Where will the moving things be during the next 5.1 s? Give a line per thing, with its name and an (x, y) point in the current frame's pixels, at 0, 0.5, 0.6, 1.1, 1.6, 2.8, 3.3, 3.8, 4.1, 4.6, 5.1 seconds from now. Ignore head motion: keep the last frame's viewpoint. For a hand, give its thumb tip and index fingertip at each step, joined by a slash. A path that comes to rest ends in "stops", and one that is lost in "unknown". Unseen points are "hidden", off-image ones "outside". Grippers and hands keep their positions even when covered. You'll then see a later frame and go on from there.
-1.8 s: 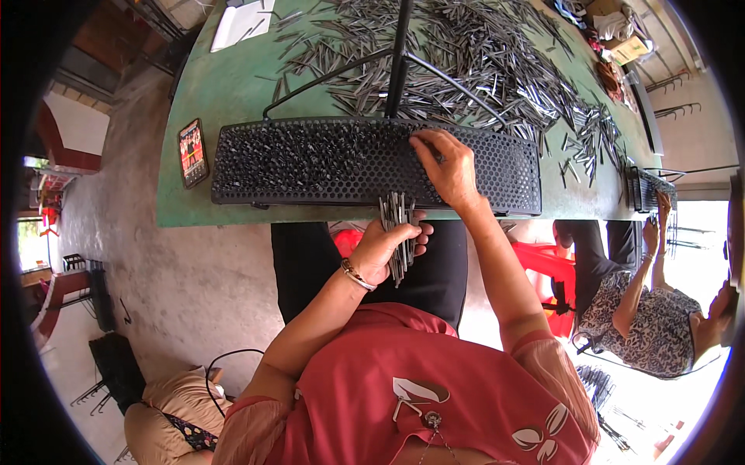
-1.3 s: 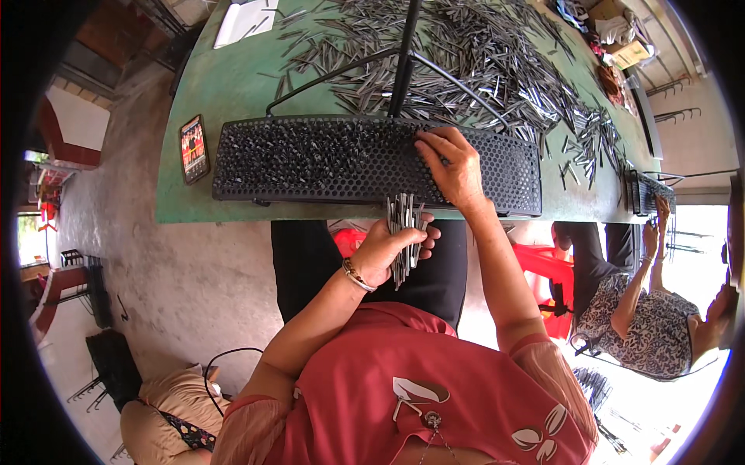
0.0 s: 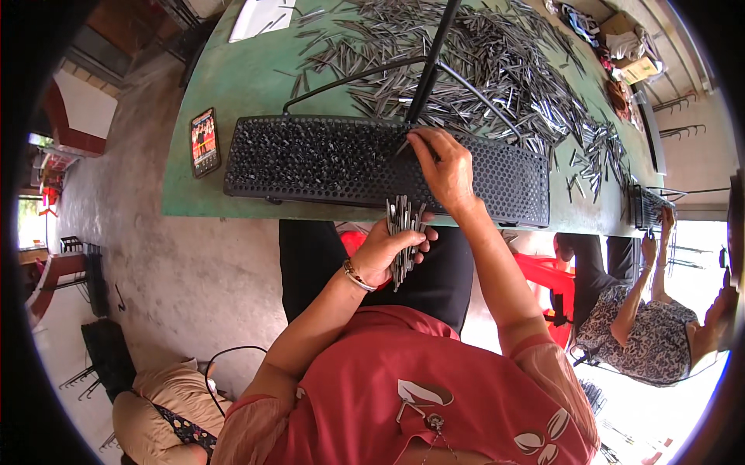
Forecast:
thin gray metal strip: (404, 144) (406, 145) (407, 145) (420, 208) hidden hidden hidden hidden hidden hidden hidden
thin gray metal strip: hidden hidden hidden hidden hidden hidden (413, 207) (417, 208) (426, 194) (408, 137) hidden
left hand: (421, 237)/(429, 218) (416, 234)/(426, 217) (415, 233)/(425, 216) (410, 219)/(415, 216) (411, 223)/(414, 224) (414, 230)/(416, 227) (414, 228)/(419, 224) (418, 231)/(420, 228) (412, 224)/(418, 221) (411, 229)/(420, 222) (415, 230)/(424, 219)
right hand: (415, 139)/(418, 132) (422, 135)/(419, 130) (426, 132)/(421, 130) (427, 185)/(418, 187) (423, 146)/(420, 143) (431, 211)/(430, 192) (424, 218)/(423, 210) (423, 212)/(415, 207) (423, 182)/(422, 180) (413, 145)/(415, 134) (417, 144)/(421, 132)

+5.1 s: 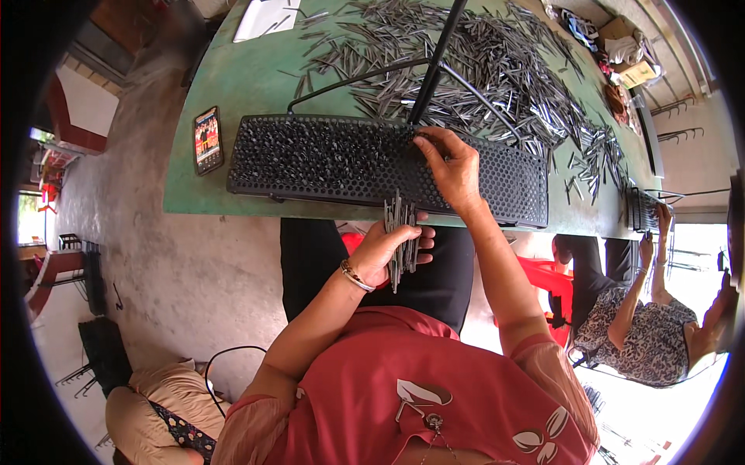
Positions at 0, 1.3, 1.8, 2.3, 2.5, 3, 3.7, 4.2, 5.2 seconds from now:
left hand: (416, 228)/(425, 218) (424, 232)/(432, 222) (420, 230)/(428, 220) (419, 231)/(428, 222) (420, 232)/(427, 223) (406, 211)/(415, 213) (419, 221)/(421, 222) (417, 220)/(419, 222) (412, 210)/(416, 211)
right hand: (419, 144)/(422, 133) (438, 149)/(436, 153) (438, 144)/(440, 137) (433, 151)/(435, 145) (436, 149)/(438, 143) (429, 211)/(432, 198) (433, 188)/(430, 188) (427, 181)/(427, 181) (429, 186)/(426, 174)

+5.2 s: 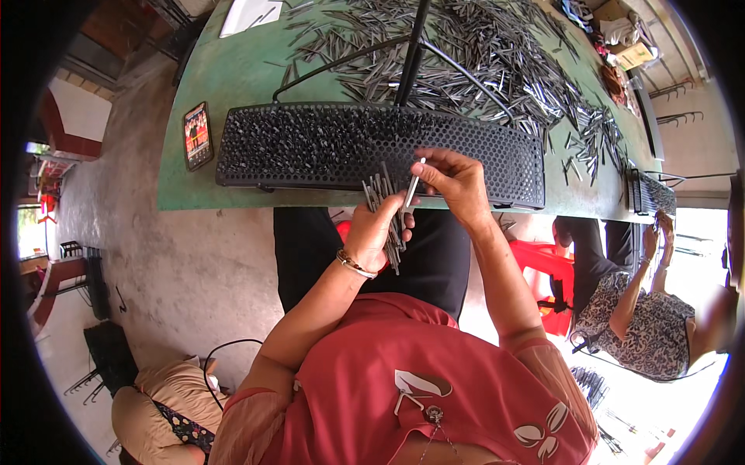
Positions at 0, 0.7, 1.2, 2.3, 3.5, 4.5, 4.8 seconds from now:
bundle of thin gray metal strips: (388, 220) (392, 226) (376, 226) (376, 222) (375, 221) (376, 225) (365, 221)
thin gray metal strip: (413, 185) (409, 122) hidden hidden hidden hidden hidden
left hand: (402, 193)/(407, 194) (407, 205)/(414, 203) (395, 212)/(402, 209) (394, 207)/(402, 203) (391, 203)/(397, 195) (395, 210)/(399, 202) (383, 208)/(389, 200)
right hand: (417, 167)/(415, 156) (416, 129)/(420, 114) (417, 169)/(408, 147) (380, 143)/(373, 127) (391, 145)/(387, 131) (402, 137)/(402, 127) (403, 150)/(398, 136)

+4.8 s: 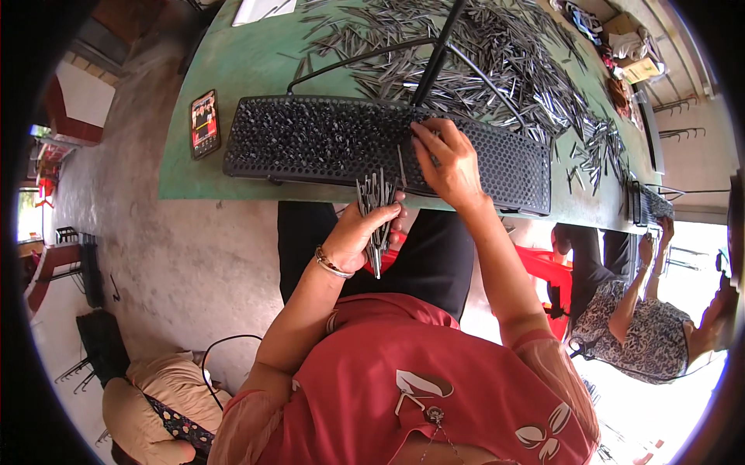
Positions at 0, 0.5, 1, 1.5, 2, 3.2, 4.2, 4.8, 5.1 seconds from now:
bundle of thin gray metal strips: (376, 220) (370, 217) (382, 221) (397, 217) (407, 221) (402, 223) (391, 224) (384, 222) (303, 208)
thin gray metal strip: hidden hidden hidden (429, 158) (423, 129) hidden hidden hidden hidden
left hand: (395, 207)/(401, 199) (389, 206)/(395, 197) (400, 208)/(407, 200) (417, 202)/(423, 195) (427, 206)/(430, 205) (424, 210)/(429, 205) (412, 206)/(416, 210) (401, 203)/(407, 198) (314, 193)/(314, 175)
right hand: (417, 150)/(413, 136) (415, 179)/(408, 160) (401, 149)/(395, 131) (437, 144)/(435, 148) (430, 135)/(433, 123) (429, 128)/(431, 119) (425, 161)/(416, 142) (420, 138)/(420, 116) (413, 137)/(412, 118)

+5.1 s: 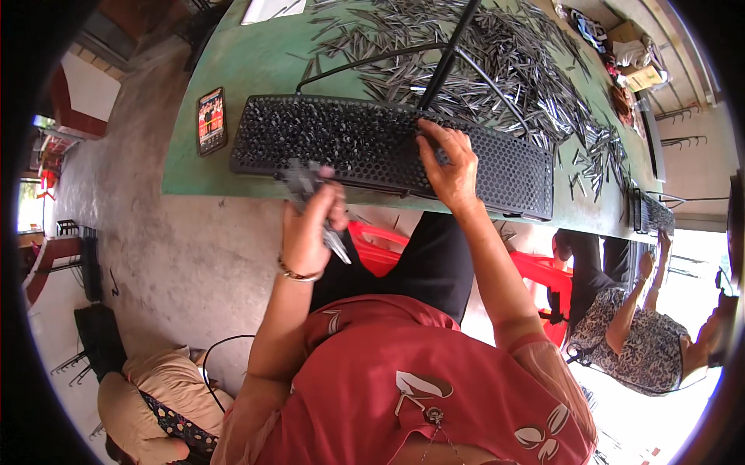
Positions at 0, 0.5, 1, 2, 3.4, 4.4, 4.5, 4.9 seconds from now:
bundle of thin gray metal strips: (314, 206) (196, 167) (195, 174) (399, 226) (377, 217) (386, 220) stops
left hand: (326, 191)/(326, 173) (201, 153)/(187, 155) (201, 158)/(203, 159) (416, 235)/(419, 229) (399, 214)/(398, 214) (408, 226)/(409, 221) stops
right hand: (424, 141)/(425, 121) (435, 149)/(434, 131) (426, 152)/(423, 137) (422, 182)/(418, 177) (416, 184)/(414, 172) (412, 150)/(416, 140) stops

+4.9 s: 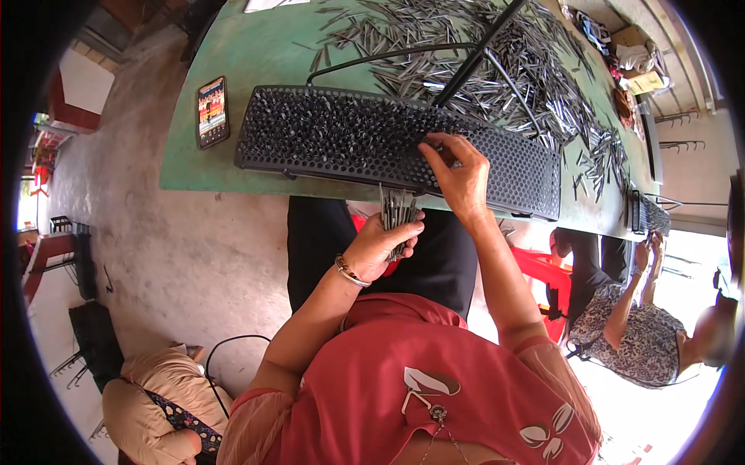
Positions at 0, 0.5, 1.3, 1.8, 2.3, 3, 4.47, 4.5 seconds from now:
left hand: (419, 225)/(422, 220) (421, 227)/(423, 221) (422, 224)/(429, 217) (416, 220)/(420, 212) (417, 214)/(417, 202) (415, 221)/(416, 213) (421, 230)/(427, 220) (421, 231)/(427, 220)
right hand: (427, 148)/(432, 137) (423, 146)/(424, 135) (429, 150)/(433, 126) (421, 154)/(423, 137) (417, 199)/(418, 197) (426, 146)/(427, 137) (416, 156)/(414, 141) (419, 155)/(416, 139)

